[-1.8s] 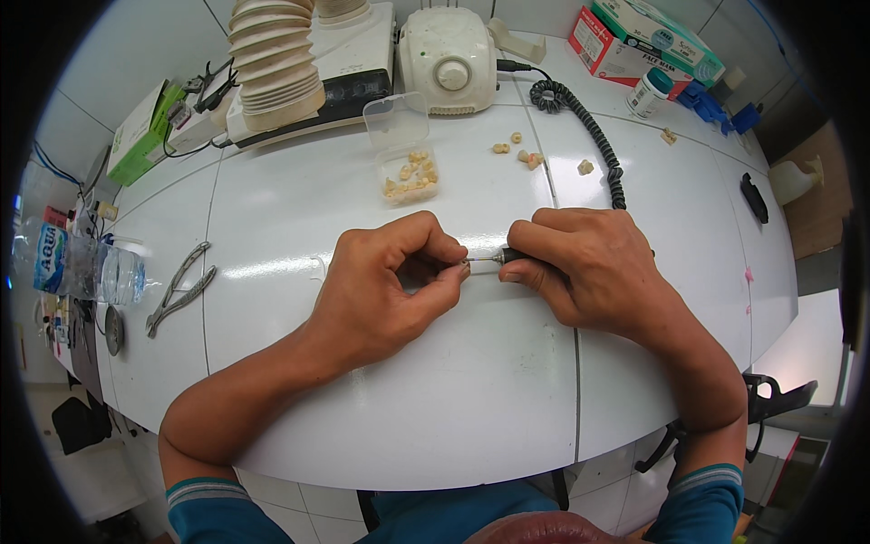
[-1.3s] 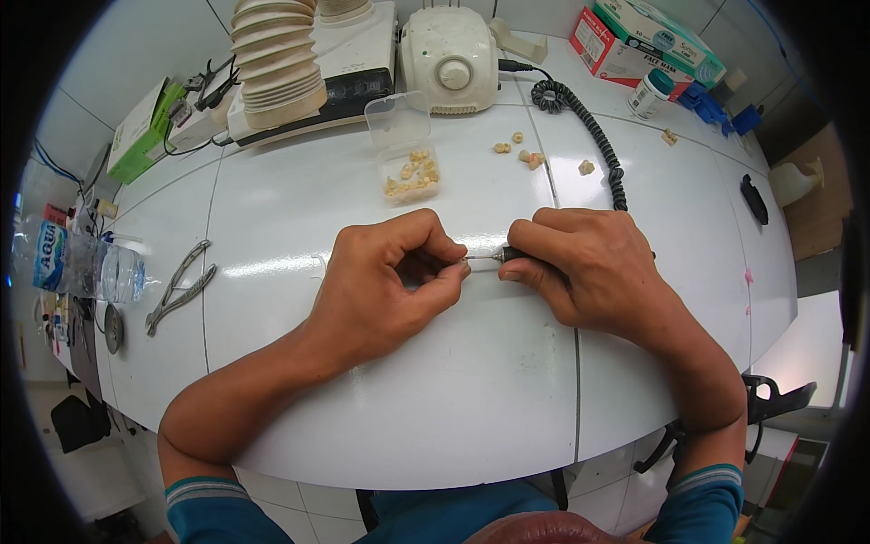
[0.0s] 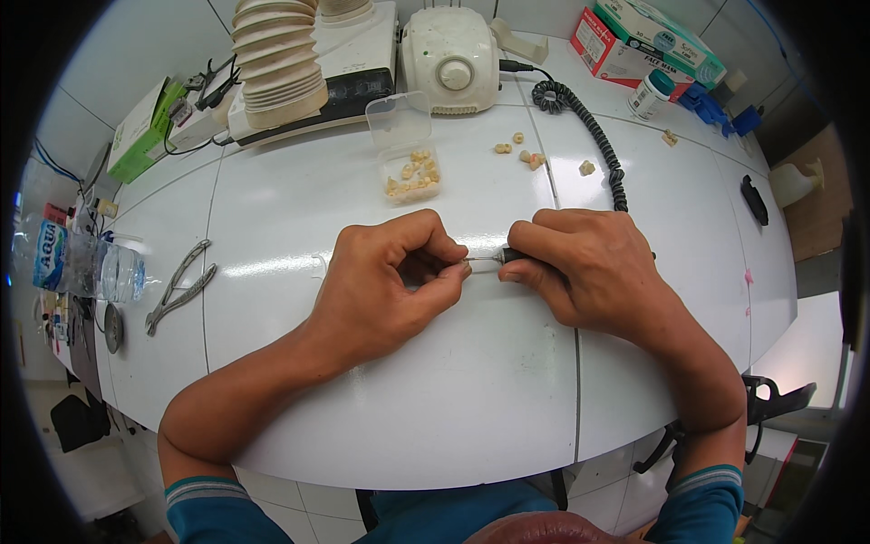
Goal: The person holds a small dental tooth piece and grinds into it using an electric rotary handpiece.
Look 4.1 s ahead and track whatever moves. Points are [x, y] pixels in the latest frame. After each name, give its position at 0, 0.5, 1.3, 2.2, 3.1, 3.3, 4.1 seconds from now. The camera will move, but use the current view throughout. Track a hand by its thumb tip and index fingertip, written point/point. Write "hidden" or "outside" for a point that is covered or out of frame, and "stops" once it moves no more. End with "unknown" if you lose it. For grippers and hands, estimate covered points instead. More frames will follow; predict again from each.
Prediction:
small ivory tooth piece: [465, 261] [465, 260] [461, 251] [453, 243] [443, 245] stops
black electric rotary handpiece: [513, 256] [511, 254] [519, 245] [509, 244] [487, 248] [484, 247] [479, 248]
left hand: [460, 275]/[454, 266] [459, 275]/[453, 265] [452, 262]/[454, 251] [445, 250]/[448, 243] [436, 247]/[436, 242] [437, 248]/[436, 242] [431, 247]/[429, 242]
right hand: [508, 272]/[532, 258] [506, 269]/[529, 257] [511, 262]/[537, 250] [498, 263]/[527, 246] [491, 268]/[514, 249] stops

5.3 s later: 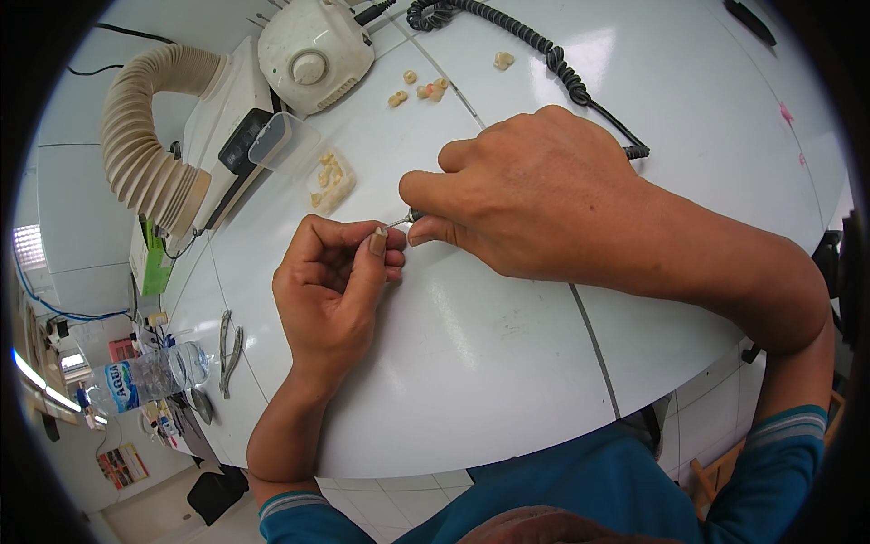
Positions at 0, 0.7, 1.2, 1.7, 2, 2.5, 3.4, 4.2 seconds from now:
small ivory tooth piece: [381, 230] [381, 231] [381, 230] [381, 231] [382, 229] [369, 235] [409, 268] [404, 269]
black electric rotary handpiece: [417, 215] [418, 216] [418, 214] [418, 216] [420, 209] [442, 202] [459, 244] [454, 249]
left hand: [374, 234]/[373, 232] [373, 235]/[372, 233] [373, 234]/[372, 232] [373, 235]/[372, 233] [373, 234]/[370, 232] [366, 240]/[371, 218] [407, 277]/[395, 255] [395, 268]/[393, 255]
right hand: [434, 238]/[463, 204] [433, 237]/[463, 203] [435, 237]/[465, 203] [435, 237]/[465, 203] [437, 228]/[464, 195] [439, 223]/[475, 193] [465, 267]/[487, 226] [468, 277]/[490, 228]

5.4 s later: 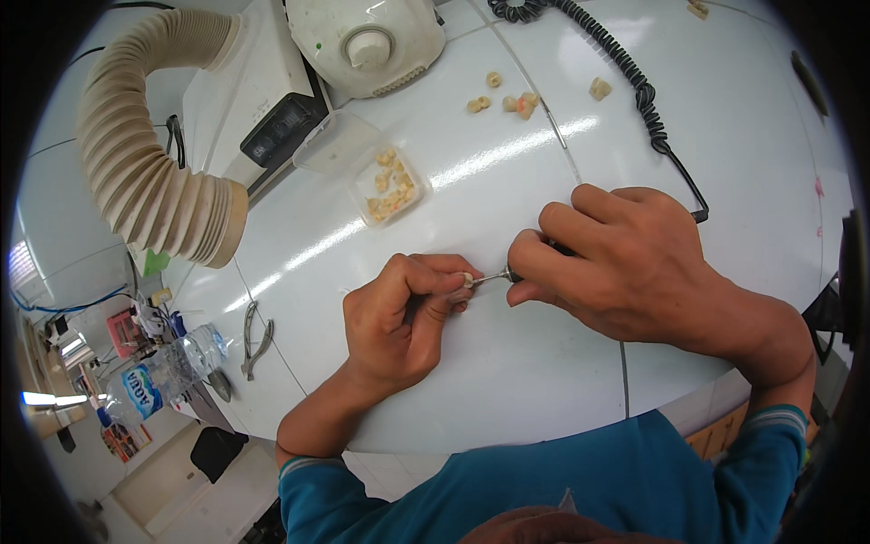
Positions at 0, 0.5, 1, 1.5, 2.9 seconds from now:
small ivory tooth piece: [468, 280] [466, 274] [468, 274] [462, 260] [463, 264]
black electric rotary handpiece: [518, 272] [515, 267] [517, 266] [511, 247] [512, 250]
left hand: [448, 277]/[446, 284] [454, 280]/[447, 283] [461, 282]/[449, 279] [451, 266]/[445, 266] [456, 268]/[444, 272]
right hand: [526, 294]/[558, 258] [525, 290]/[555, 256] [526, 289]/[553, 259] [520, 268]/[539, 236] [521, 272]/[541, 238]

